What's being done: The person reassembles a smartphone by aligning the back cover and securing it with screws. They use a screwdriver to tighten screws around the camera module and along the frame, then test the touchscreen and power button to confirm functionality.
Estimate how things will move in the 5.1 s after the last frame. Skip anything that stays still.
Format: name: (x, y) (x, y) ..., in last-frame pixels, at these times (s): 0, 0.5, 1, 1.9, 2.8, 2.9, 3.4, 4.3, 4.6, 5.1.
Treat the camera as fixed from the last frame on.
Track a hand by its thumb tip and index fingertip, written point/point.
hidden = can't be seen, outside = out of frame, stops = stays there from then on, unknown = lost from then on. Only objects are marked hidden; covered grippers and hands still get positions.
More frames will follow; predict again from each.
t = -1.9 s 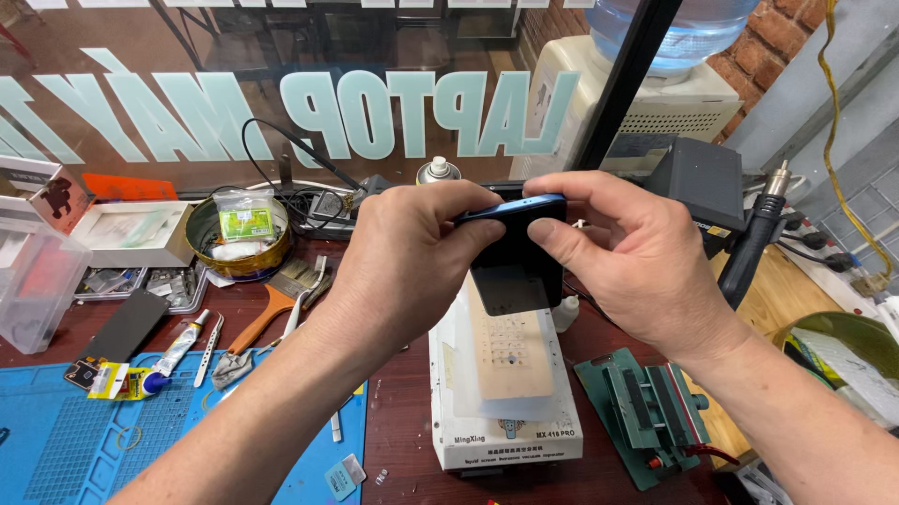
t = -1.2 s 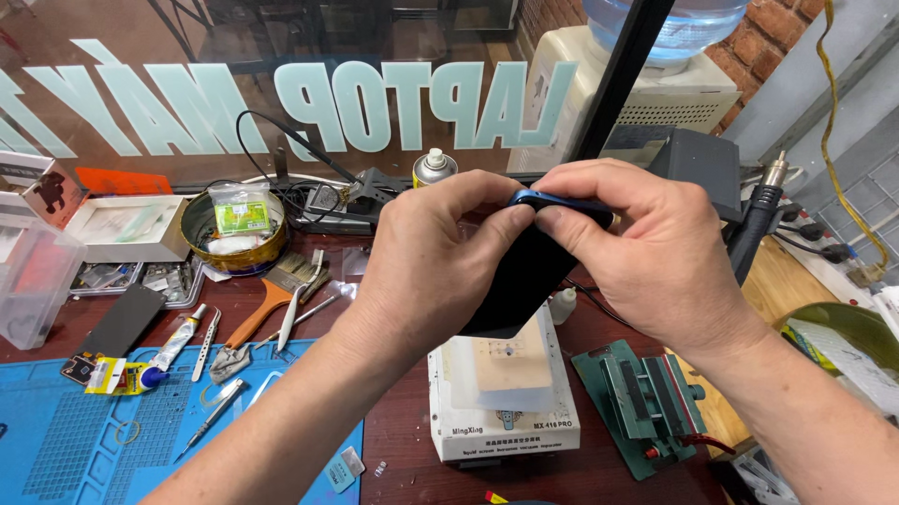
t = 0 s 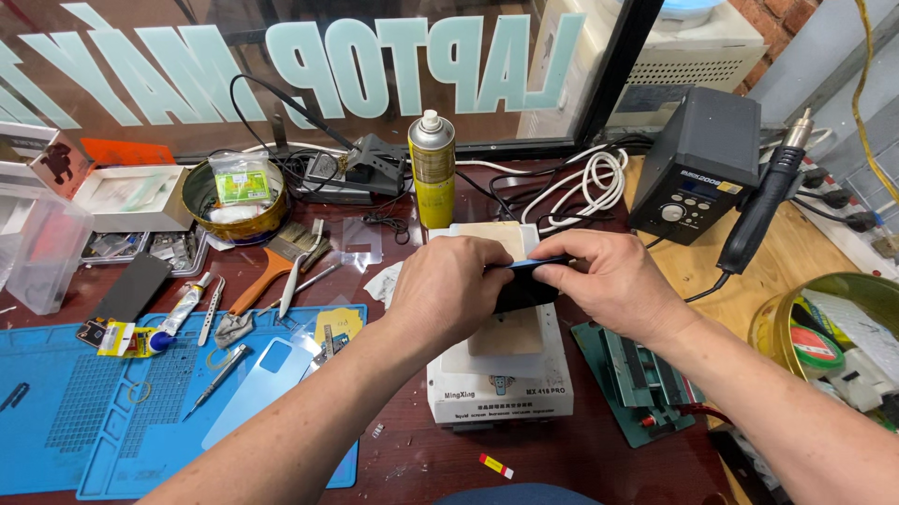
blue smartphone with open back: (523, 283) (504, 287) (489, 291) (435, 277) (492, 234) (490, 233) (462, 259) (470, 236) (481, 231) (481, 228)
left hand: (508, 277)/(507, 270) (476, 281)/(471, 271) (475, 283)/(470, 271) (410, 257)/(450, 258) (450, 291)/(476, 263) (448, 298)/(474, 268) (374, 157)/(410, 186) (391, 148)/(414, 106) (410, 163)/(438, 130) (433, 200)/(451, 152)
right hand: (540, 273)/(531, 259) (537, 276)/(528, 255) (499, 277)/(495, 265) (489, 283)/(477, 261) (535, 247)/(512, 241) (537, 246)/(512, 240) (513, 289)/(480, 250) (516, 245)/(484, 212) (521, 244)/(502, 197) (517, 249)/(506, 201)

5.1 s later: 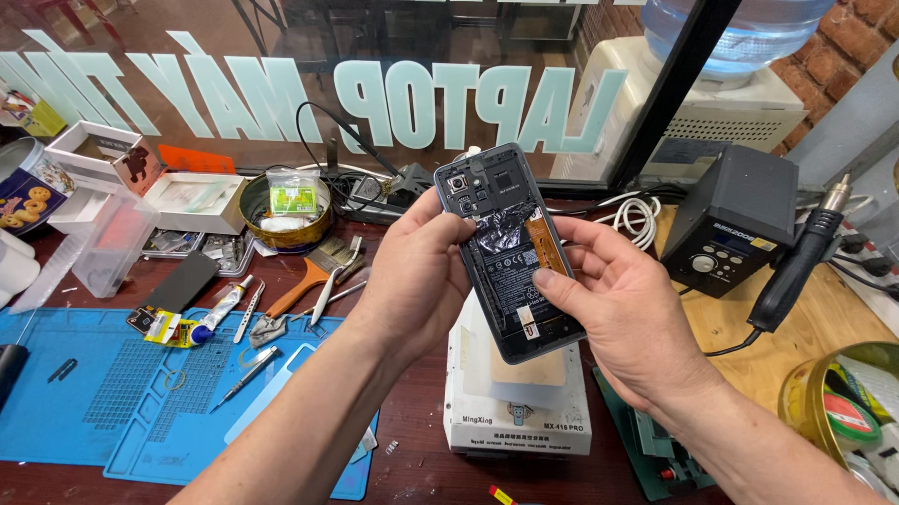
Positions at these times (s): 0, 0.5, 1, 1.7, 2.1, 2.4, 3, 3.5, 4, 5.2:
blue smartphone with open back: (511, 252) (520, 243) (518, 267) (548, 249) (544, 251) (538, 255) (536, 258) stops
left hand: (470, 223)/(490, 183) (445, 178)/(491, 193) (502, 204)/(485, 197) (448, 156)/(490, 185) (430, 171)/(478, 183) (463, 219)/(484, 173) (470, 171)/(471, 179) (457, 174)/(471, 191) (467, 194)/(468, 193) (467, 207)/(475, 192)
right hand: (543, 274)/(536, 230) (554, 260)/(515, 243) (534, 252)/(491, 259) (591, 223)/(505, 244) (586, 224)/(503, 243) (572, 222)/(488, 241) (565, 226)/(484, 243) (563, 230)/(487, 252) stops

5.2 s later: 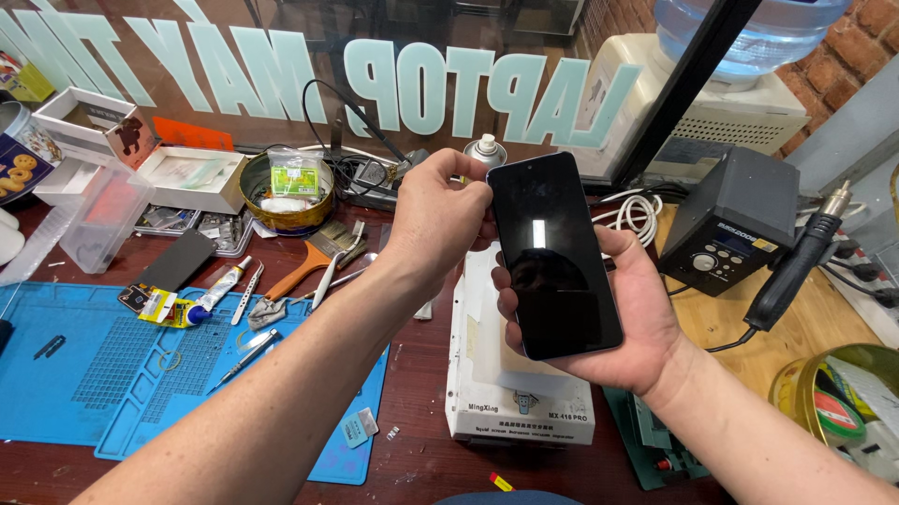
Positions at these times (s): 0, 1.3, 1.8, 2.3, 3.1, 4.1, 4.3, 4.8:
blue smartphone with open back: (555, 257) (557, 257) (557, 260) (552, 216) (532, 313) (523, 319) stops
silver precision screwdriver: (244, 362) (244, 362) (244, 362) (244, 362) (244, 362) (264, 345) (255, 349) (272, 332)
left hand: (485, 196)/(493, 181) (488, 200)/(496, 182) (485, 206)/(495, 185) (564, 298)/(547, 242) (495, 331)/(488, 316) (264, 361)/(244, 354) (258, 370)/(244, 366) (267, 354)/(258, 334)
right hand: (587, 227)/(506, 244) (590, 227)/(511, 241) (585, 228)/(506, 244) (561, 223)/(541, 233) (564, 275)/(562, 262) (432, 266)/(430, 251) (362, 305)/(360, 301) (338, 308)/(338, 317)

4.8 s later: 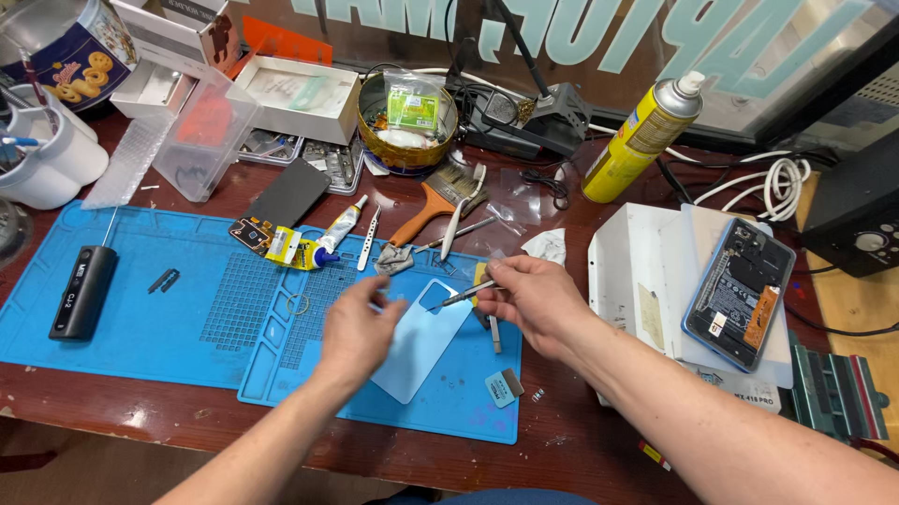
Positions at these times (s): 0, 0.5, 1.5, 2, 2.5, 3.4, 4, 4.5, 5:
silver precision screwdriver: (468, 293) (387, 269) (384, 269) (390, 268) (412, 261) outside outside outside outside
tiny screw: hidden hidden hidden hidden hidden (724, 236) (763, 229) (749, 224) (752, 226)
left hand: (403, 305)/(385, 281) (344, 303)/(338, 282) (351, 310)/(350, 282) (359, 300)/(344, 279) (372, 278)/(372, 275) (693, 233)/(702, 248) (718, 216)/(716, 237) (717, 209)/(720, 237) (723, 214)/(719, 239)
right hand: (493, 264)/(485, 273) (410, 259)/(410, 260) (413, 261)/(412, 260) (419, 259)/(418, 260) (438, 254)/(435, 252) (893, 209)/(898, 178) outside outside outside

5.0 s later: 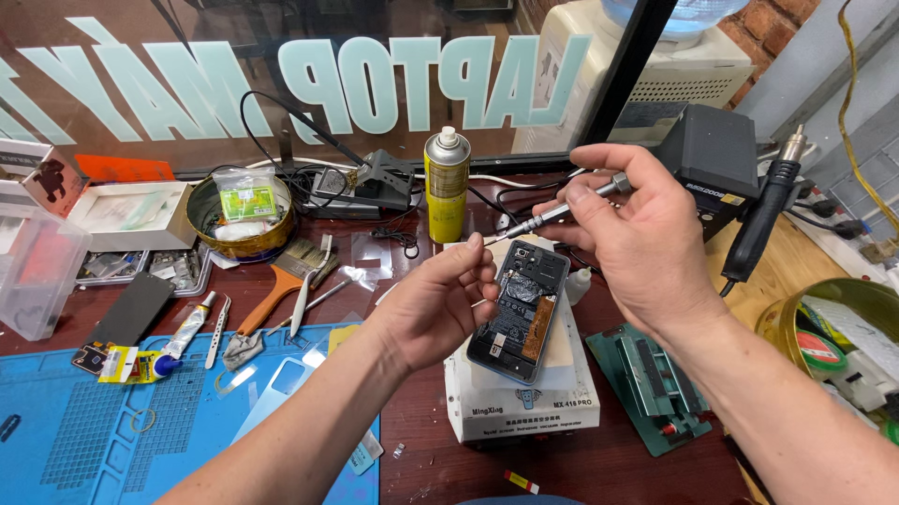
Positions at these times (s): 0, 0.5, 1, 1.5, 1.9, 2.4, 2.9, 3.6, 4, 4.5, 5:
silver precision screwdriver: (562, 210) (539, 222) (527, 230) (522, 232) (531, 212) (511, 239) (512, 229) (507, 239) (505, 233) (506, 222) (527, 219)
left hand: (473, 238)/(479, 260) (502, 270)/(504, 265) (488, 272)/(502, 265) (488, 273)/(503, 264) (494, 277)/(503, 263) (495, 283)/(504, 262) (494, 279)/(496, 264) (493, 285)/(505, 261) (492, 284)/(502, 260) (494, 287)/(504, 263) (491, 285)/(494, 240)
right hand: (572, 186)/(568, 157) (535, 197)/(525, 182) (525, 208)/(512, 197) (519, 215)/(506, 199) (511, 223)/(514, 205) (507, 232)/(500, 224) (514, 230)/(505, 215) (514, 231)/(508, 218) (510, 226)/(512, 216) (509, 228)/(501, 208) (514, 226)/(500, 201)

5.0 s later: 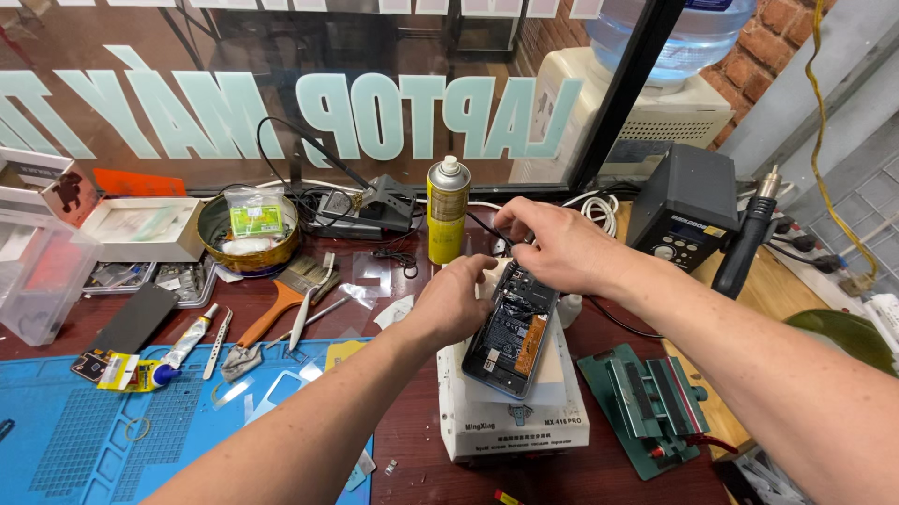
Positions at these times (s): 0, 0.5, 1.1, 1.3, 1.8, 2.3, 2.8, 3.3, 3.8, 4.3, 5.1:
blue smartphone with open back: (511, 330) (513, 334) (515, 333) (515, 333) (515, 333) (515, 333) (515, 333) (515, 333) (517, 327) (531, 323) (534, 315)
silver precision screwdriver: (524, 241) (518, 241) (500, 259) (479, 268) (493, 273) (573, 232) (600, 224) (543, 246) (542, 251) (558, 225) (534, 239)
blue camera lens cover: hidden hidden (347, 382) (347, 382) (349, 381) (349, 374) (411, 297) (526, 273) (523, 274) (520, 261) (522, 311)
flat metal pry strip: hidden hidden (346, 391) (346, 391) (343, 387) (336, 385) (329, 382) (322, 379) stops
left hand: (489, 304)/(493, 261) (492, 308)/(491, 259) (469, 350)/(470, 342) (464, 354)/(467, 348) (358, 405)/(345, 374) (342, 383)/(338, 376) (407, 298)/(409, 281) (462, 275)/(471, 266) (490, 294)/(488, 276) (517, 281)/(490, 265) (515, 336)/(493, 314)
right hand: (512, 248)/(500, 224) (512, 254)/(501, 217) (511, 235)/(507, 235) (487, 246)/(487, 234) (498, 248)/(500, 229) (573, 219)/(586, 197) (573, 223)/(574, 186) (527, 265)/(519, 247) (523, 271)/(517, 253) (537, 229)/(535, 232) (525, 233)/(523, 208)

